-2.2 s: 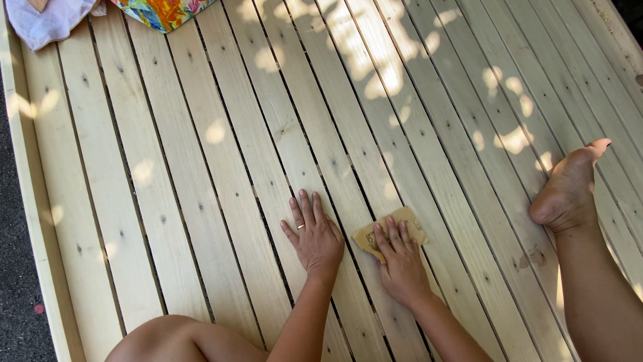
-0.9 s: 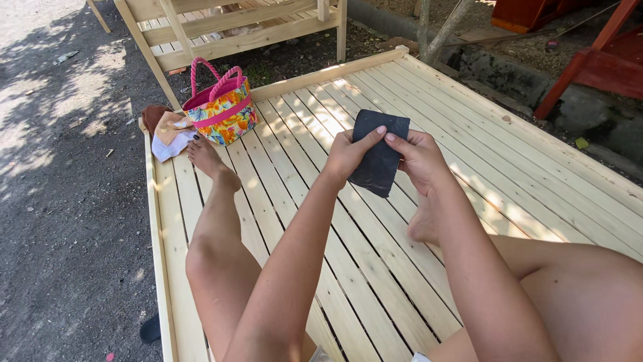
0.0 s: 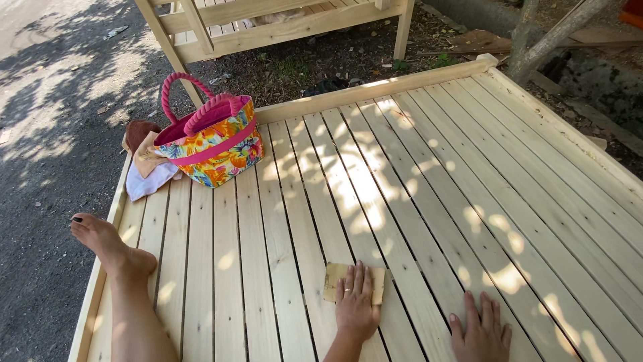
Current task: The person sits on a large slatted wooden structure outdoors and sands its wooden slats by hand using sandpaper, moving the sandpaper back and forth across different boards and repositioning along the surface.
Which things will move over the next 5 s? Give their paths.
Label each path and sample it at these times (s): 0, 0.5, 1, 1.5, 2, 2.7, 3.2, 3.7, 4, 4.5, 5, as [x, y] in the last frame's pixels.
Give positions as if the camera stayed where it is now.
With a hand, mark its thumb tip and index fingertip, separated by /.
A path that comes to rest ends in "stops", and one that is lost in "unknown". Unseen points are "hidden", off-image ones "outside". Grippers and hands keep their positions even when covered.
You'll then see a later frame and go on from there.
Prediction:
tan-backed black sandpaper sheet: [354, 284] [363, 318] [359, 239] outside [316, 242] [366, 304] [388, 343] [445, 287] [431, 283] [378, 236] [364, 217]
left hand: [378, 299]/[366, 264] [391, 340]/[379, 302] [386, 244]/[372, 218] outside/[374, 346] [345, 241]/[327, 219] [394, 321]/[381, 285] outside/[410, 328] [472, 307]/[467, 271] [461, 305]/[456, 268] [418, 243]/[408, 217] [403, 212]/[393, 194]
right hand: [451, 308]/[470, 281] [453, 313]/[467, 289] [459, 327]/[472, 304] [455, 318]/[467, 297] [458, 319]/[470, 298] [467, 313]/[481, 292] [459, 310]/[466, 284] outside/[571, 361] outside outside outside

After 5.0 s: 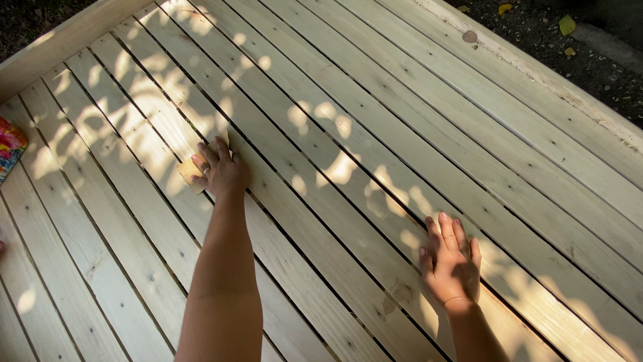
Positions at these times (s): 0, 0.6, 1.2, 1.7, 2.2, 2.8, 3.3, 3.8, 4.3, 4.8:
tan-backed black sandpaper sheet: [206, 163] [232, 188] [255, 246] [358, 277] [423, 328] [459, 325] [356, 308] [359, 302] [358, 295] [353, 299]
left hand: [245, 139]/[230, 122] [263, 186]/[257, 163] [284, 249]/[275, 222] [374, 308]/[381, 275] outside/[459, 336] outside/[495, 345] [375, 335]/[378, 298] [386, 315]/[388, 280] [379, 315]/[384, 281] [378, 312]/[380, 277]
right hand: [424, 250]/[430, 219] [422, 241]/[429, 211] [412, 231]/[419, 201] [410, 233]/[418, 202] [467, 262]/[480, 237] [511, 287]/[516, 269] [437, 281]/[460, 256] [434, 281]/[458, 257] stops

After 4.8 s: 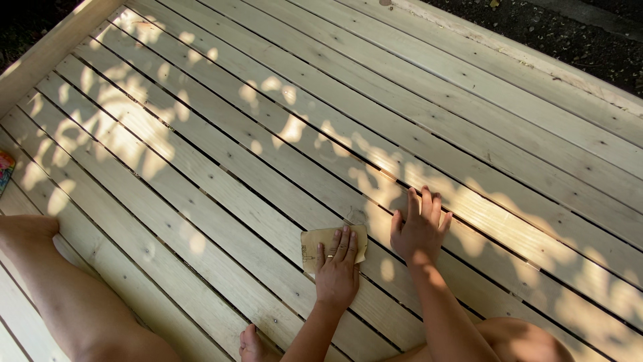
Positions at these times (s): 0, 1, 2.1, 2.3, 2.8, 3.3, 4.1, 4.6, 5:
tan-backed black sandpaper sheet: [334, 248] [337, 217] [316, 223] [324, 230] [330, 198] [424, 213] [385, 213] [401, 240] [408, 241]
left hand: [357, 255]/[353, 225] [363, 231]/[359, 205] [331, 238]/[335, 213] [347, 244]/[343, 217] [323, 191]/[333, 202] [351, 216]/[335, 199] [348, 231]/[331, 204] stops
right hand: [398, 215]/[413, 190] [396, 216]/[412, 191] [418, 208]/[426, 186] [413, 206]/[422, 183] [390, 202]/[389, 184] [392, 210]/[387, 192] [362, 223]/[359, 197] [368, 244]/[374, 214] [375, 237]/[370, 215]

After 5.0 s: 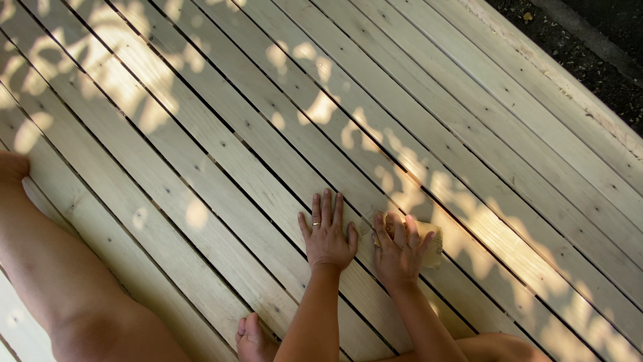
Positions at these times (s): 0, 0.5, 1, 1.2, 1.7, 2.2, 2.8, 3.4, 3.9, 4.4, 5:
tan-backed black sandpaper sheet: [407, 242] [393, 217] [392, 221] [388, 225] [385, 215] [396, 225] [398, 219] [407, 239] [406, 252] [405, 228] [405, 251]
right hand: [374, 233]/[374, 211] [367, 232]/[367, 206] [361, 230]/[361, 207] [356, 231]/[356, 209] [360, 229]/[358, 207] [365, 233]/[362, 211] [374, 232]/[370, 208] [374, 234]/[376, 213] [378, 240]/[379, 218] [379, 233]/[383, 210] [375, 243]/[377, 219]

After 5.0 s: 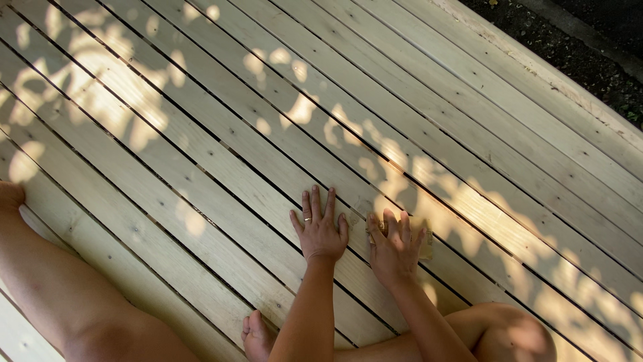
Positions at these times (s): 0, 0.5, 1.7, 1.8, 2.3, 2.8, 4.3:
tan-backed black sandpaper sheet: [399, 237] [400, 226] [393, 227] [385, 207] [387, 208] [383, 228] [324, 216]
left hand: [341, 214]/[330, 188] [341, 215]/[330, 187] [342, 214]/[331, 188] [343, 213]/[331, 187] [343, 215]/[332, 189] [334, 212]/[326, 183] [346, 229]/[342, 209]
right hand: [370, 233]/[369, 210] [375, 231]/[366, 209] [365, 229]/[361, 206] [363, 223]/[358, 197] [364, 225]/[356, 199] [356, 241]/[350, 216] [377, 197]/[376, 188]

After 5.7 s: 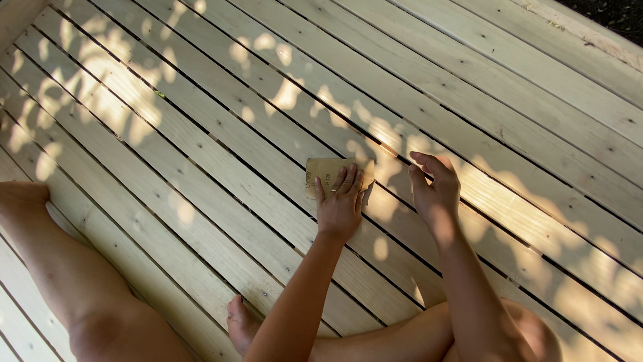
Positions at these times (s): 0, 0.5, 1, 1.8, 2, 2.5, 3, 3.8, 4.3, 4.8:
tan-backed black sandpaper sheet: [340, 178] [328, 201] [320, 223] [328, 220] [293, 190] [303, 204] [331, 215] [300, 196] [288, 160] [342, 179]
left hand: [358, 205]/[357, 185] [352, 212]/[350, 190] [343, 227]/[342, 206] [345, 224]/[344, 202] [319, 212]/[321, 193] [331, 214]/[327, 192] [342, 221]/[343, 203] [322, 212]/[321, 193] [287, 173]/[284, 169] [311, 169]/[327, 167]
right hand: [412, 168]/[411, 155] [399, 172]/[400, 158] [386, 175]/[387, 161] [381, 172]/[381, 157] [382, 175]/[383, 160] [382, 170]/[387, 150] [387, 168]/[395, 145] [380, 175]/[389, 150] [384, 175]/[392, 153] [353, 196]/[357, 198]

